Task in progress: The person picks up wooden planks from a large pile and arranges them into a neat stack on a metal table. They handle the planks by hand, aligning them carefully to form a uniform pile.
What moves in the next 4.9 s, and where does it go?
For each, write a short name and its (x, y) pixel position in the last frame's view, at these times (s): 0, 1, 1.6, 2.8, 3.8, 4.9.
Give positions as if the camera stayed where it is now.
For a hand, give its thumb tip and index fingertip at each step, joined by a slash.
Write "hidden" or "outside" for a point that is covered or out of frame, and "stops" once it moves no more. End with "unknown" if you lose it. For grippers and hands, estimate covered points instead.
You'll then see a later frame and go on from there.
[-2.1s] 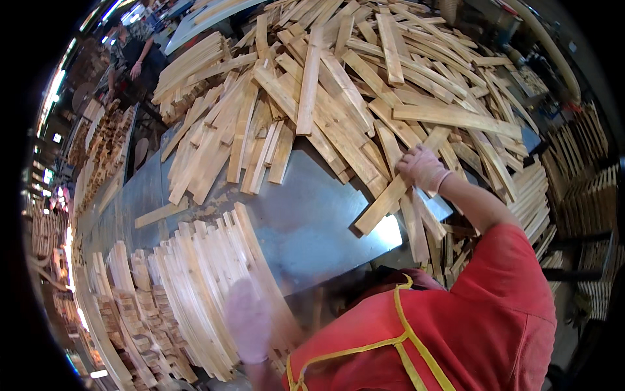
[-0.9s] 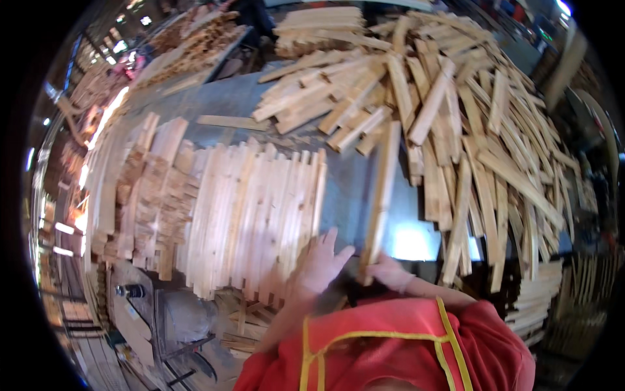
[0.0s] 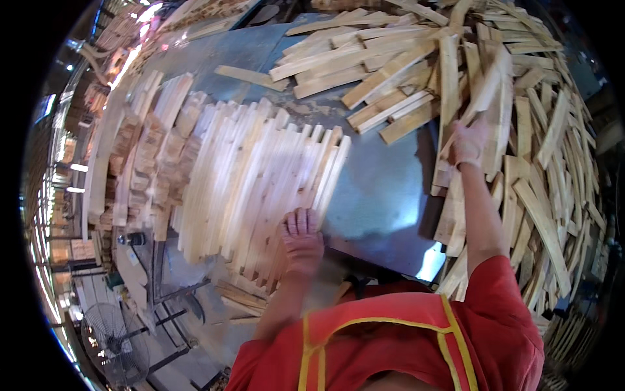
pale wooden plank: (478, 106) (346, 193) (346, 193) hidden hidden hidden
brownish wooden plank: hidden (477, 230) (470, 178) (281, 288) hidden hidden
yellowish wooden plank: hidden hidden hidden hidden (470, 251) (401, 246)
left hand: (319, 233)/(310, 211) (342, 236)/(332, 208) (335, 241)/(330, 216) (363, 234)/(357, 202) (404, 276)/(402, 241) (287, 286)/(276, 278)
right hand: (449, 123)/(473, 108) (366, 238)/(365, 220) (465, 155)/(472, 136) (408, 228)/(413, 210) (462, 237)/(484, 224) (404, 266)/(413, 240)

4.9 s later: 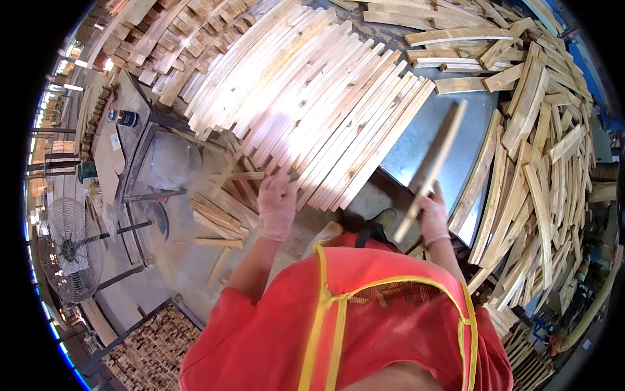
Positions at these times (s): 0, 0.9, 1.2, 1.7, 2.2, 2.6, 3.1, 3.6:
yellowish wooden plank: (432, 171) (452, 101) (440, 116) (294, 57) (243, 77) (233, 68) stops
tan wooden plank: hidden hidden hidden hidden hidden hidden (345, 135) (425, 103)
left hand: (297, 184)/(286, 172) (409, 188)/(395, 148) (394, 171)/(393, 137) (265, 95)/(268, 89) (247, 103)/(243, 85) (307, 204)/(313, 207) (295, 177)/(292, 147) (205, 133)/(189, 127)
right hand: (422, 198)/(433, 179) (422, 125)/(411, 120) (432, 160)/(427, 148) (431, 161)/(443, 126) (376, 153)/(391, 140) (376, 188)/(384, 162) (385, 99)/(374, 80) (420, 105)/(421, 101)

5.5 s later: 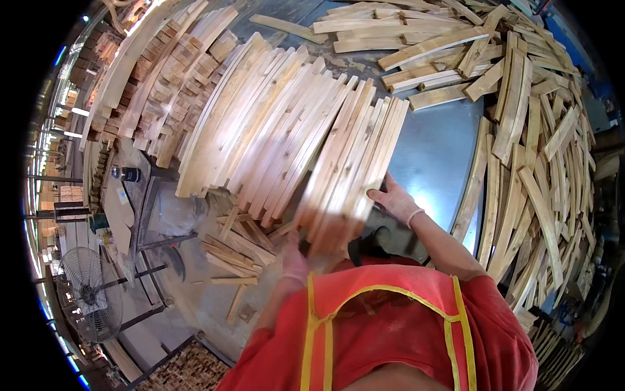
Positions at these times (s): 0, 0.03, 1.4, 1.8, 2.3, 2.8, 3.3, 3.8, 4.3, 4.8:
bundle of pale planks: (352, 166) (355, 170) (289, 138) stops
tan wooden plank: (471, 181) (471, 181) (471, 181) (471, 181) (472, 183) (364, 154) (326, 153) (323, 142) (323, 142) hidden
tan wooden plank: hidden hidden hidden hidden hidden hidden hidden hidden (287, 89) (317, 93)
left hand: (303, 227)/(297, 227) (311, 236)/(304, 233) (262, 118)/(266, 100) (251, 127)/(254, 112) (289, 172)/(287, 142) (291, 169)/(288, 142) (274, 161)/(267, 142) (278, 167)/(269, 146) (272, 139)/(264, 129) (305, 80)/(295, 57)
right hand: (368, 192)/(381, 174) (372, 192)/(384, 174) (317, 145)/(309, 121) (312, 145)/(318, 133) (462, 180)/(479, 175) (355, 169)/(360, 158) (353, 99)/(354, 97) (341, 88)/(345, 98) (312, 38)/(312, 37) (334, 126)/(325, 118)

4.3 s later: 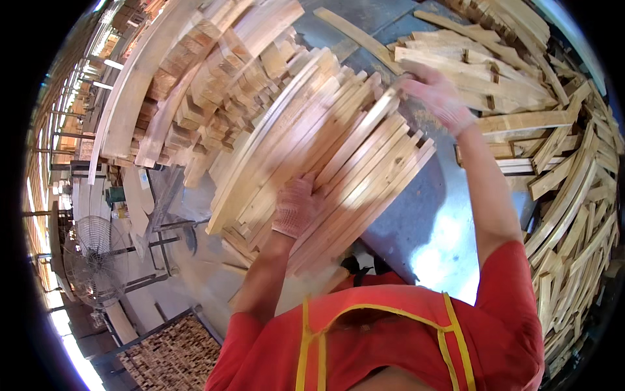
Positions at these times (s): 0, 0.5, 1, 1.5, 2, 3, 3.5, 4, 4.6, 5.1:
tan wooden plank: (356, 139) (397, 182) (309, 100) (283, 112) (283, 112) hidden hidden hidden hidden hidden
golden wooden plank: (501, 293) (501, 293) (501, 293) (501, 293) (501, 293) (501, 293) (503, 288) (432, 214) (372, 206) hidden
left hand: (325, 191)/(318, 174) (387, 157)/(384, 122) (284, 175)/(271, 154) (266, 164)/(258, 140) (260, 157)/(251, 111) (106, 89)/(115, 60) (345, 192)/(379, 158) (429, 228)/(424, 204) (429, 219)/(434, 193) (420, 220)/(424, 198)
right hand: (403, 83)/(400, 75) (406, 243)/(394, 204) (355, 220)/(371, 183) (356, 245)/(367, 216) (357, 269)/(357, 234) (370, 279)/(378, 260) (488, 292)/(502, 289) (436, 272)/(450, 248) (517, 194)/(526, 186) (552, 173)/(548, 159)

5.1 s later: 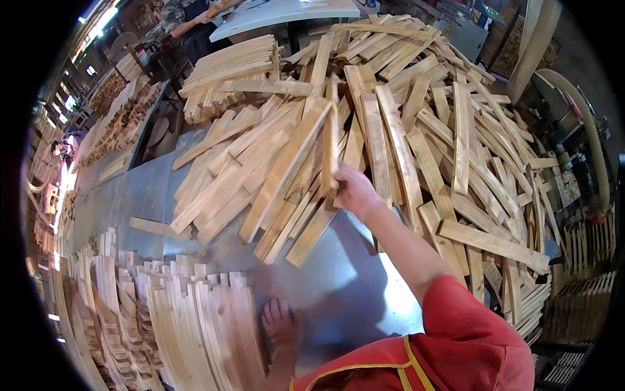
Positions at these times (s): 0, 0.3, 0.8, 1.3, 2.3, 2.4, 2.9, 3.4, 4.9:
knotty wooden plank: (330, 142) (352, 180) (348, 164) (348, 164) (348, 164) (348, 164) hidden hidden hidden
long golden plank: (285, 168) (285, 168) (285, 168) (269, 222) (267, 331) (266, 332) (266, 332) hidden hidden
pair of pale planks: (291, 217) (291, 217) (291, 217) (291, 217) (305, 209) (306, 210) (345, 291) (289, 313) (275, 329)
left hand: (298, 312)/(282, 299) (298, 315)/(282, 301) (301, 315)/(284, 299) (302, 311)/(285, 297) (272, 351)/(252, 338) (269, 350)/(251, 336) (332, 350)/(305, 328) (309, 365)/(285, 353) (295, 385)/(277, 374)
right hand: (333, 173)/(327, 162) (372, 245)/(352, 226) (311, 134)/(311, 117) (319, 240)/(315, 216) (317, 198)/(307, 190) (318, 201)/(314, 196) (339, 331)/(333, 326) (296, 330)/(298, 316) (422, 290)/(433, 272)

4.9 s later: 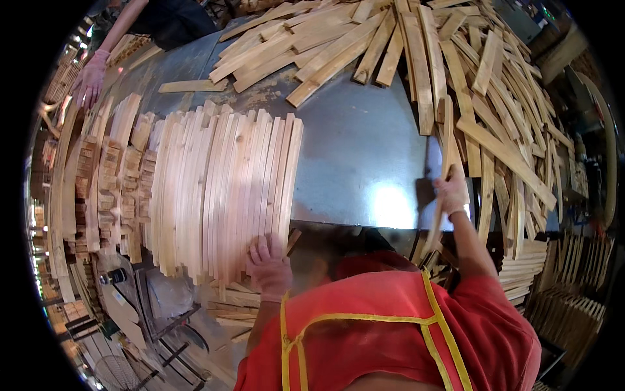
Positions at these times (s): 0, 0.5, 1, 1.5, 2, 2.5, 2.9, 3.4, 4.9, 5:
tan wooden plank: (442, 176) (293, 167) (289, 176) hidden hidden hidden hidden hidden hidden hidden
pale wooden plank: (435, 61) (435, 61) (429, 58) (369, 117) (293, 179) (293, 179) hidden hidden hidden hidden
tan wooden plank: hidden hidden hidden hidden (462, 98) (457, 88) (443, 90) (306, 178) stops
long pale plank: hidden hidden hidden hidden hidden hidden hidden hidden (443, 114) (408, 146)
left hand: (285, 257)/(271, 235) (298, 206)/(284, 184) (292, 213)/(283, 188) (294, 203)/(284, 183) (301, 202)/(289, 175) (297, 207)/(287, 181) (301, 206)/(290, 179) (310, 206)/(297, 180) (312, 213)/(302, 184) (316, 208)/(302, 178)
right hand: (435, 179)/(447, 167) (310, 186)/(304, 179) (428, 85)/(439, 74) (363, 162)/(385, 136) (435, 172)/(437, 164) (456, 119)/(466, 106) (437, 108)/(450, 88) (334, 187)/(335, 175) (441, 141)/(448, 121) (404, 176)/(416, 155)

